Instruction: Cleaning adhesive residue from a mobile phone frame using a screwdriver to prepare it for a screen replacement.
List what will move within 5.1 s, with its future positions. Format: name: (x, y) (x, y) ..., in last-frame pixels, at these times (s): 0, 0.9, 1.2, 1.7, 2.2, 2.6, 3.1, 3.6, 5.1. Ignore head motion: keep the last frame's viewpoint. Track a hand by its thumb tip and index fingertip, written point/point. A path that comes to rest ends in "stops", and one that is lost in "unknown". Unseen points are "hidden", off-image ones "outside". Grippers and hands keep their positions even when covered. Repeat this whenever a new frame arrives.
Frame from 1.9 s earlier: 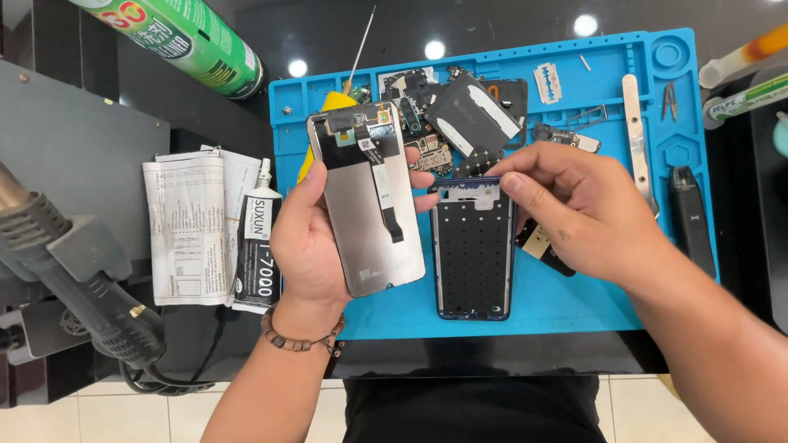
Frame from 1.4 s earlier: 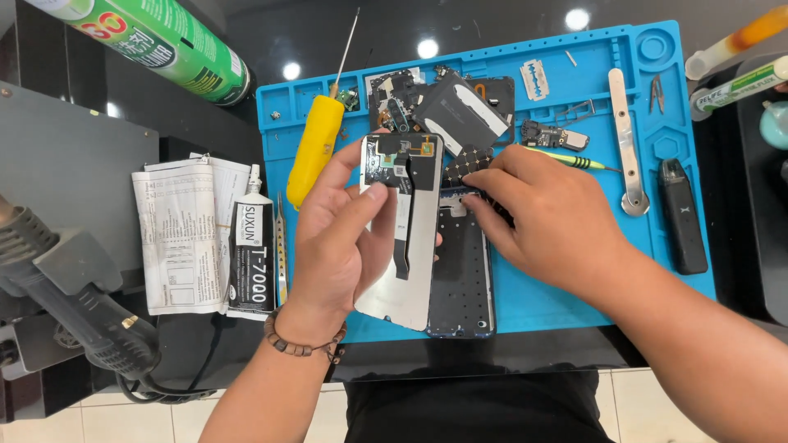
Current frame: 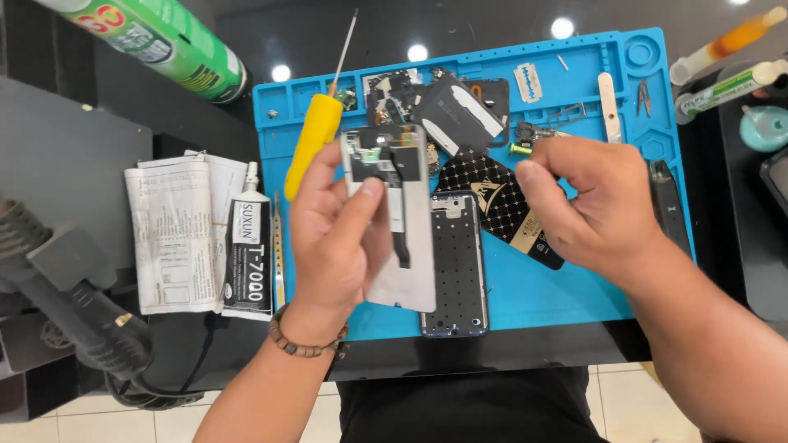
phone display panel with silver back: (392, 218) (259, 183) (263, 188) (286, 146) (326, 105) (297, 101) (275, 100) (277, 104) (302, 114)
yellow and blue electric screwdriver: (313, 144) hidden hidden (483, 218) (526, 219) (485, 229) (481, 243) (478, 249) (491, 236)
left hand: (376, 185)/(367, 145) (223, 190)/(161, 130) (221, 190)/(173, 136) (249, 151)/(209, 98) (315, 117)/(274, 73) (281, 117)/(249, 78) (258, 121)/(222, 84) (261, 126)/(226, 84) (286, 143)/(243, 94)
right hand: (529, 163)/(552, 204) (310, 121)/(307, 102) (285, 115)/(297, 88) (512, 159)/(465, 77) (502, 209)/(485, 187) (473, 254)/(453, 211) (479, 261)/(462, 236) (478, 268)/(464, 242) (492, 252)/(478, 223)

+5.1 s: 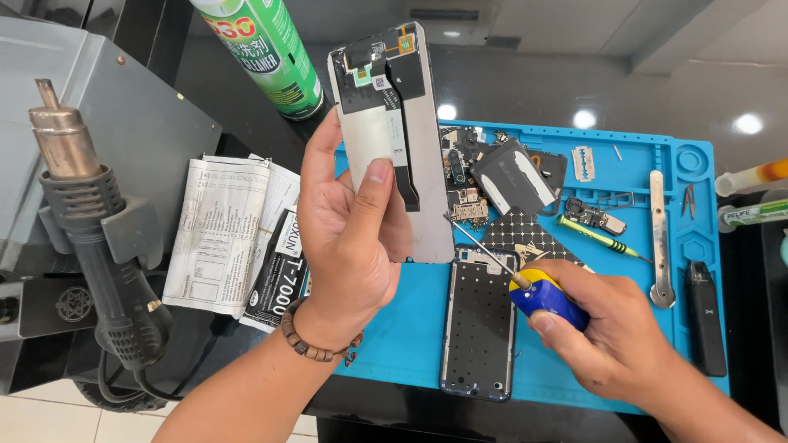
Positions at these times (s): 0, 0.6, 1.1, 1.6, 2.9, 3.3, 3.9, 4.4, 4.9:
phone display panel with silver back: (393, 145) (382, 141) (394, 153) (405, 163) (424, 184) (427, 204) (430, 196) (442, 206) (454, 220)
yellow and blue electric screwdriver: (545, 299) (546, 303) (546, 299) (547, 296) (552, 288) (575, 276) (558, 291) (563, 287) (572, 279)
left hand: (377, 168)/(340, 115) (369, 170)/(328, 112) (379, 180)/(340, 123) (389, 188)/(353, 127) (410, 205)/(379, 145) (404, 231)/(381, 165) (416, 219)/(391, 164) (425, 226)/(403, 170) (437, 235)/(422, 189)
right hand: (538, 315)/(522, 283) (542, 322)/(524, 288) (540, 316)/(524, 282) (543, 315)/(524, 282) (551, 305)/(530, 275) (576, 284)/(547, 261) (559, 308)/(533, 278) (562, 303)/(538, 273) (571, 292)/(545, 268)

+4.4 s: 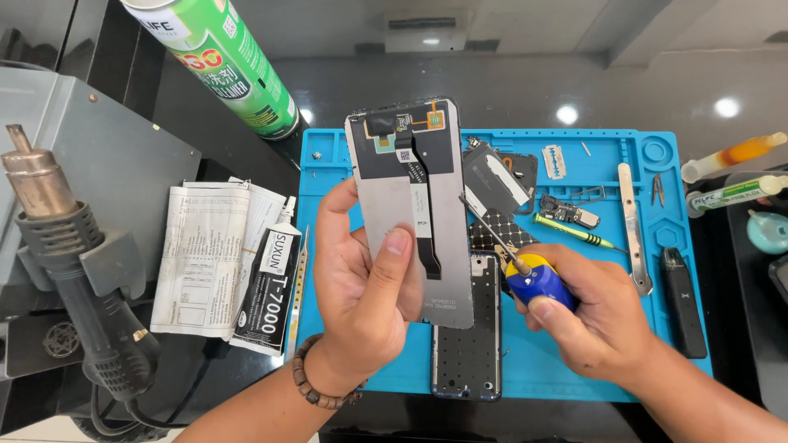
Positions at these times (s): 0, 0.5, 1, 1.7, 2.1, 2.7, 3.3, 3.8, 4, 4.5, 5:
phone display panel with silver back: (411, 214) (424, 226) (423, 229) (431, 230) (440, 234) (446, 230) (440, 218) (449, 218) (460, 215) (491, 276) (393, 185)
yellow and blue electric screwdriver: (538, 283) (545, 274) (546, 279) (549, 275) (553, 272) (556, 261) (549, 253) (557, 247) (573, 238) (592, 211) (526, 263)
left hand: (395, 235)/(372, 182) (407, 242)/(392, 199) (410, 255)/(392, 206) (416, 253)/(402, 208) (422, 254)/(413, 207) (429, 249)/(420, 206) (423, 231)/(414, 195) (430, 230)/(423, 198) (434, 229)/(432, 185) (447, 243)/(458, 176) (393, 194)/(368, 155)
right hand: (537, 298)/(515, 271) (544, 287)/(520, 266) (547, 295)/(520, 272) (549, 289)/(524, 269) (553, 284)/(528, 260) (553, 270)/(531, 257) (546, 265)/(527, 251) (555, 253)/(533, 243) (575, 241)/(541, 235) (547, 228)/(564, 194) (511, 279)/(508, 243)

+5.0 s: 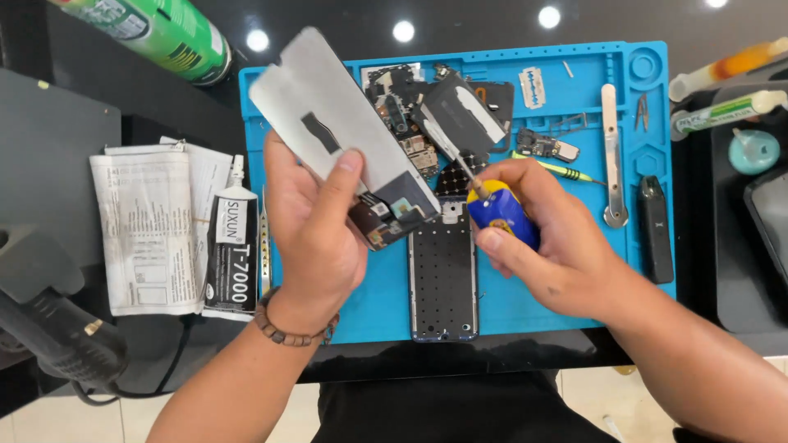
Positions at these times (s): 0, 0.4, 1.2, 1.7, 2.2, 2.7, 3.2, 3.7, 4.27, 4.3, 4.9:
phone display panel with silver back: (345, 141) (262, 131) (267, 122) (297, 124) (313, 132) (317, 135) (314, 128) (323, 132) (340, 144) (340, 143) (345, 151)
yellow and blue electric screwdriver: (500, 214) (483, 239) (496, 250) (495, 248) (493, 253) (493, 254) (498, 245) stops
left hand: (345, 154)/(311, 106) (252, 119)/(189, 67) (271, 128)/(221, 67) (292, 130)/(240, 64) (309, 129)/(276, 66) (315, 133)/(280, 64) (321, 142)/(276, 67) (325, 142)/(294, 74) (340, 149)/(318, 80) (341, 150)/(320, 80) (345, 156)/(324, 85)
right hand: (484, 234)/(481, 192) (474, 259)/(458, 223) (489, 270)/(475, 234) (489, 266)/(475, 234) (485, 272)/(472, 239) (487, 273)/(471, 239) (492, 263)/(478, 228) stops

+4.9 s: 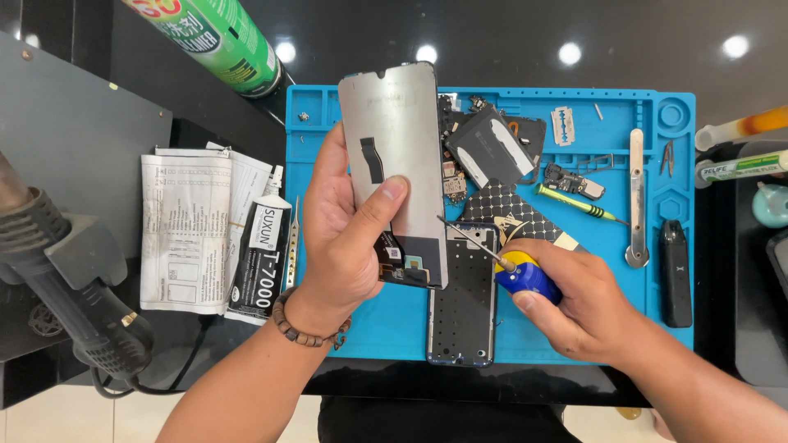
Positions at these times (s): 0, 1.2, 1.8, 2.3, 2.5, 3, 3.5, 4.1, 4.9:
phone display panel with silver back: (394, 176) (386, 174) (361, 166) (376, 175) (383, 181) (405, 195) (424, 209) (441, 221) (456, 224)
yellow and blue electric screwdriver: (526, 278) (523, 277) (519, 285) (520, 282) (521, 281) (528, 275) (536, 269) (547, 262) (564, 247)
left hand: (397, 181)/(379, 113) (387, 183)/(364, 120) (365, 178)/(336, 118) (378, 188)/(355, 126) (385, 195)/(361, 131) (409, 208)/(394, 155) (426, 219)/(409, 160) (442, 230)/(431, 174) (454, 233)/(449, 187)
right hand: (519, 293)/(505, 259) (518, 291)/(501, 257) (514, 301)/(496, 269) (515, 297)/(497, 271) (516, 297)/(500, 266) (524, 289)/(506, 257) (532, 283)/(514, 253) (544, 271)/(523, 244) (560, 258)/(540, 231)

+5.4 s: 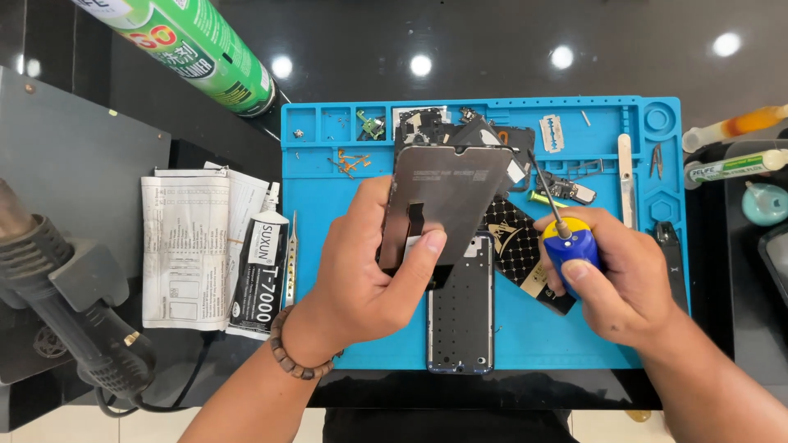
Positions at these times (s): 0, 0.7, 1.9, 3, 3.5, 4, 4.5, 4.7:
phone display panel with silver back: (441, 212) (449, 218) (443, 223) (441, 231) (443, 236) (443, 238) (438, 238) (438, 244)
yellow and blue electric screwdriver: (571, 247) (558, 260) (557, 260) (561, 255) (559, 256) (559, 255) (557, 257) (565, 251)
left hand: (434, 240)/(429, 196) (441, 246)/(432, 204) (435, 246)/(428, 210) (438, 246)/(433, 212) (438, 244)/(435, 197) (436, 244)/(437, 197) (434, 243)/(435, 198) (431, 252)/(432, 202)
right hand: (572, 262)/(541, 228) (555, 272)/(537, 242) (555, 272)/(533, 242) (558, 267)/(538, 238) (556, 268)/(538, 240) (559, 268)/(536, 239) (553, 269)/(532, 243) (566, 262)/(536, 235)

